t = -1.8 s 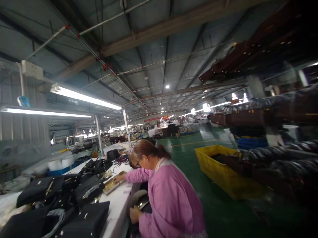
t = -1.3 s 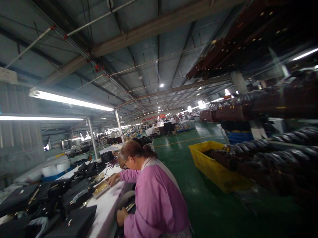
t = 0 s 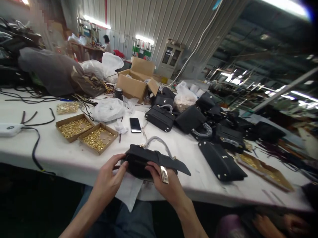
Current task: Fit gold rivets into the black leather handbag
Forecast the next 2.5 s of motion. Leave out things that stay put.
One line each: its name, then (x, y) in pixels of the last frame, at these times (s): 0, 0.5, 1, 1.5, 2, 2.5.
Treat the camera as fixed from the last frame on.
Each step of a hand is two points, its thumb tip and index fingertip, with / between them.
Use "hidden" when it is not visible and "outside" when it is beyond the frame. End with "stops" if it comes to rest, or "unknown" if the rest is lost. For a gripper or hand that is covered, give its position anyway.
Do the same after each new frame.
black leather handbag with gold clasp: (149, 163) (149, 161) (150, 159) (150, 157) (152, 158) (156, 160)
left hand: (128, 161)/(129, 155) (125, 156)/(129, 149) (128, 159)/(133, 147) (126, 160)/(131, 148) (128, 161)/(129, 150) (131, 161)/(134, 152)
right hand: (149, 167)/(145, 164) (151, 164)/(146, 161) (143, 162)/(138, 156) (135, 158)/(131, 152) (130, 155)/(131, 155) (132, 156)/(131, 155)

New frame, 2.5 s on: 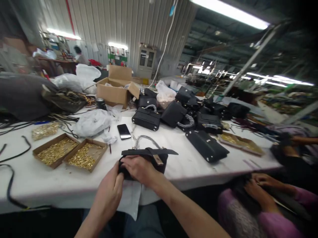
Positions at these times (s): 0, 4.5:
right hand: (123, 165)/(122, 165) (95, 151)/(92, 149)

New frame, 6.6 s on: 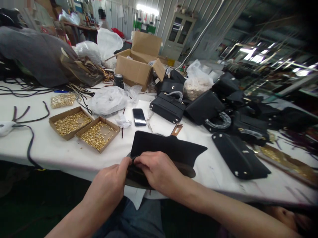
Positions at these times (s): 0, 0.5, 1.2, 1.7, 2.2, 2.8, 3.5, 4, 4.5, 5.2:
black leather handbag with gold clasp: (164, 159) (163, 157) (163, 168) (162, 168) (161, 168) (156, 162) (156, 161) (156, 162) (156, 162) (151, 161)
left hand: (122, 170)/(131, 165) (127, 167)/(132, 162) (126, 170)/(130, 170) (125, 171)/(128, 173) (126, 174)/(132, 174) (124, 167)/(135, 166) (129, 163)/(135, 168) (129, 164)/(136, 167) (129, 165)/(132, 171) (131, 169)/(135, 168)
right hand: (142, 165)/(132, 168) (139, 164)/(133, 164) (135, 169)/(134, 162) (133, 172)/(134, 165) unknown

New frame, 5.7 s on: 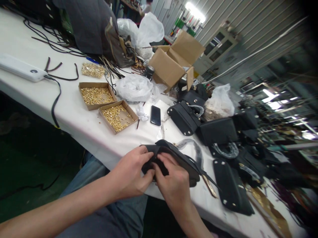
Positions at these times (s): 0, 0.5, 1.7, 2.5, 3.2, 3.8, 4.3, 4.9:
black leather handbag with gold clasp: (171, 163) (165, 166) (163, 162) (164, 164) (175, 172) (174, 173) (170, 172) (171, 169)
left hand: (153, 169)/(155, 164) (146, 176)/(154, 164) (147, 169)/(149, 150) (145, 156)/(146, 158) (153, 149)/(152, 154) (153, 148)/(155, 154) (152, 150)/(157, 152) (152, 150)/(153, 155)
right hand: (157, 163)/(156, 155) (153, 164)/(155, 155) (153, 157)/(153, 150) (151, 156)/(150, 151) (158, 153)/(157, 146) (160, 153)/(159, 146) (157, 152)/(157, 147) (158, 155)/(157, 149)

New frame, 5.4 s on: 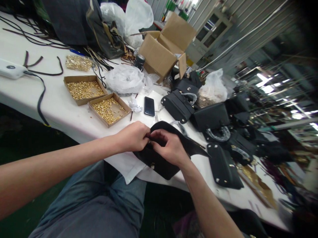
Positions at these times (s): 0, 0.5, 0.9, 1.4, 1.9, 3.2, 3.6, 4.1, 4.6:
right hand: (152, 142)/(151, 137) (151, 142)/(151, 138) (152, 142)/(152, 137) (152, 142)/(152, 138) (152, 142)/(152, 137) (153, 143)/(153, 134) (159, 137)/(156, 135) (156, 144)/(155, 136) (157, 140)/(154, 135)

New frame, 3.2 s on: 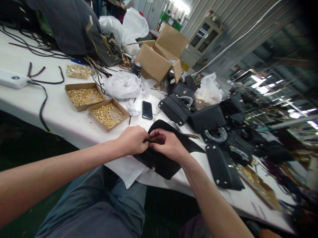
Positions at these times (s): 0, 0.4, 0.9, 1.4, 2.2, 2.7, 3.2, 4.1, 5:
right hand: (150, 145)/(150, 137) (156, 139)/(153, 138) (153, 146)/(152, 138) (154, 143)/(151, 137) (158, 142)/(154, 145) (156, 140)/(153, 144) (152, 141)/(149, 138) (149, 141)/(148, 143) (149, 144)/(147, 142)

